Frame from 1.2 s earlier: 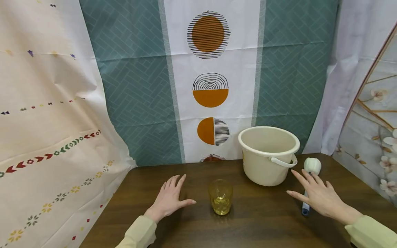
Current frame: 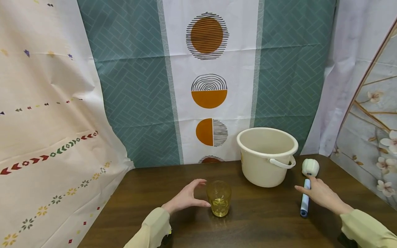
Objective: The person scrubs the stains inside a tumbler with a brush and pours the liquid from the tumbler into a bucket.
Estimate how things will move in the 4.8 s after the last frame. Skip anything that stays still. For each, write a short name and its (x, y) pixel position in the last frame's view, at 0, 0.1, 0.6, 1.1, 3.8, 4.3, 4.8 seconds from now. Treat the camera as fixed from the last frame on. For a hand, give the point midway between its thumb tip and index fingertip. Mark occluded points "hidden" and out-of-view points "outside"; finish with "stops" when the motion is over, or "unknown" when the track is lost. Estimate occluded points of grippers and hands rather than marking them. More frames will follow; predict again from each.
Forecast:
sponge brush with light blue handle: (307, 187) (307, 187) (307, 187) (307, 186) hidden (320, 159) (306, 156)
left hand: (206, 192) (208, 192) (211, 194) (212, 194) (215, 195) stops

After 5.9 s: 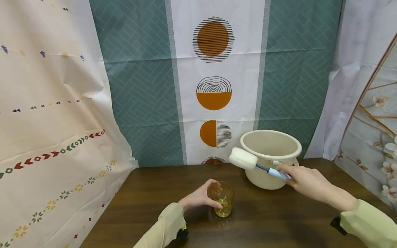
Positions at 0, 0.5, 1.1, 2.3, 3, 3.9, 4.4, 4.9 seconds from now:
sponge brush with light blue handle: (275, 173) (271, 177) (266, 173) (257, 172) (252, 169) (243, 169) (239, 169) (237, 169)
right hand: (279, 178) (273, 179) (269, 174) (260, 168) (253, 168) (244, 165) (240, 165) (239, 165)

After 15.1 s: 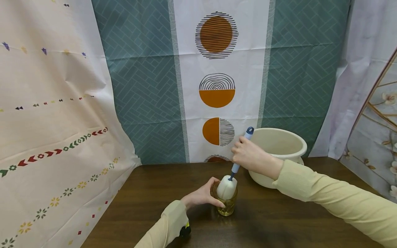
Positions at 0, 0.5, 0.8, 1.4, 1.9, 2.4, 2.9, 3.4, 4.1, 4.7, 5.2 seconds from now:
sponge brush with light blue handle: (236, 165) (238, 165) (238, 166) (237, 169) (236, 171) (235, 175) (235, 175) (235, 172) stops
right hand: (239, 159) (241, 159) (241, 160) (239, 163) (238, 166) (237, 169) (237, 169) (237, 168) stops

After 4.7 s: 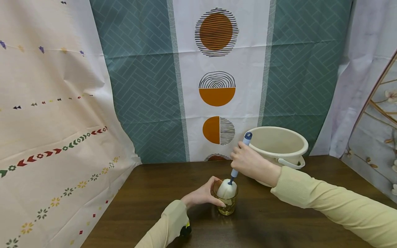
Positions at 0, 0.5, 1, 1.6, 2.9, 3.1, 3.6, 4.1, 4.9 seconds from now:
right hand: (238, 164) (238, 165) (239, 165) (238, 164) (244, 165) (244, 165) (244, 165) (245, 164) (246, 167)

